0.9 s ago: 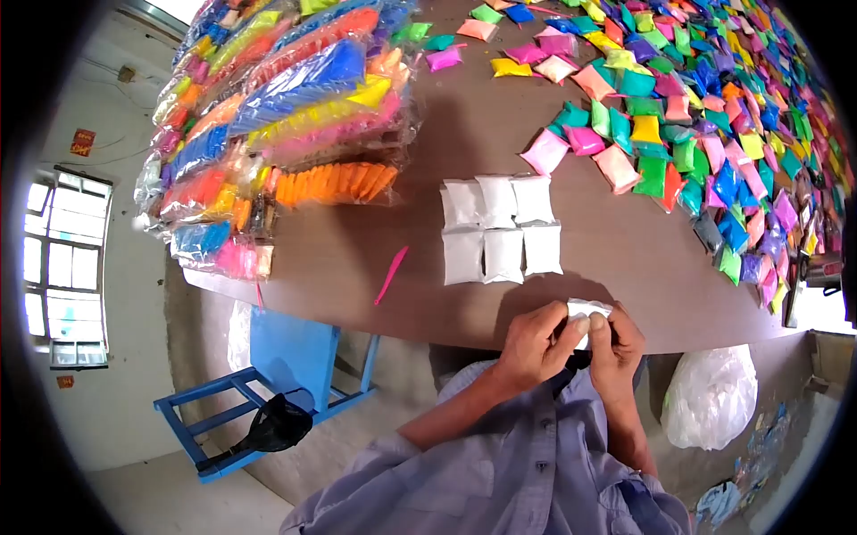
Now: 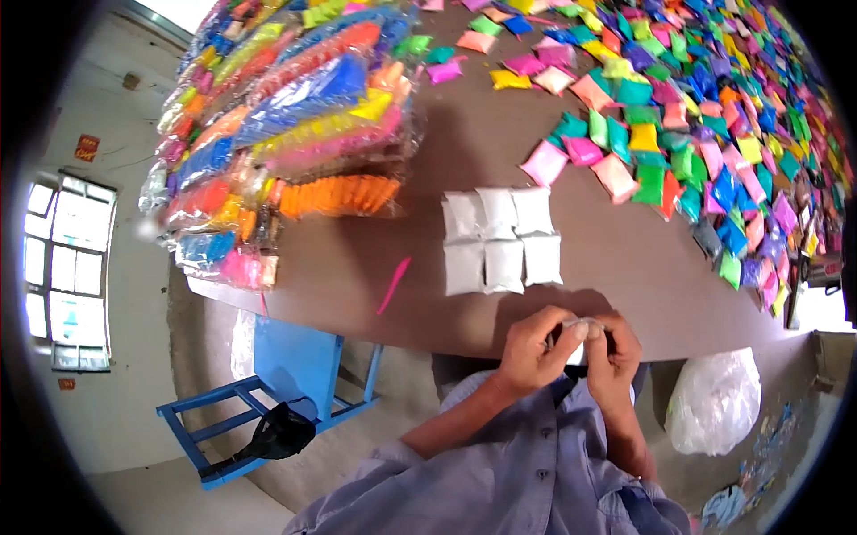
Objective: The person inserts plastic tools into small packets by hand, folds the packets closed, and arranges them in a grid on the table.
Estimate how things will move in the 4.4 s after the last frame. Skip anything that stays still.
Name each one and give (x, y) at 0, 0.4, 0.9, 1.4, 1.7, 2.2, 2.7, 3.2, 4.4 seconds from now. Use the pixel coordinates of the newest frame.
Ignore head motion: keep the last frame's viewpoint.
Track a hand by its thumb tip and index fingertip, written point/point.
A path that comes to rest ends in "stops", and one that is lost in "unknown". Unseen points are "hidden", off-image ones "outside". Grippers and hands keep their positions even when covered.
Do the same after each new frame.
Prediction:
small white packet: (577, 340) (578, 345) (574, 332) (582, 316) (591, 309) (583, 320) (576, 330) (577, 337) (580, 327)
left hand: (580, 326)/(575, 322) (580, 325)/(573, 325) (574, 328)/(561, 332) (575, 327)/(563, 324) (584, 334)/(575, 315) (579, 332)/(577, 318) (575, 327)/(570, 319) stops
right hand: (592, 327)/(589, 329) (595, 326)/(592, 328) (594, 320)/(583, 324) (599, 315)/(590, 316) (606, 307)/(595, 307) (598, 317)/(590, 320) (586, 328)/(585, 323) (588, 326)/(589, 326) (601, 317)/(596, 317)

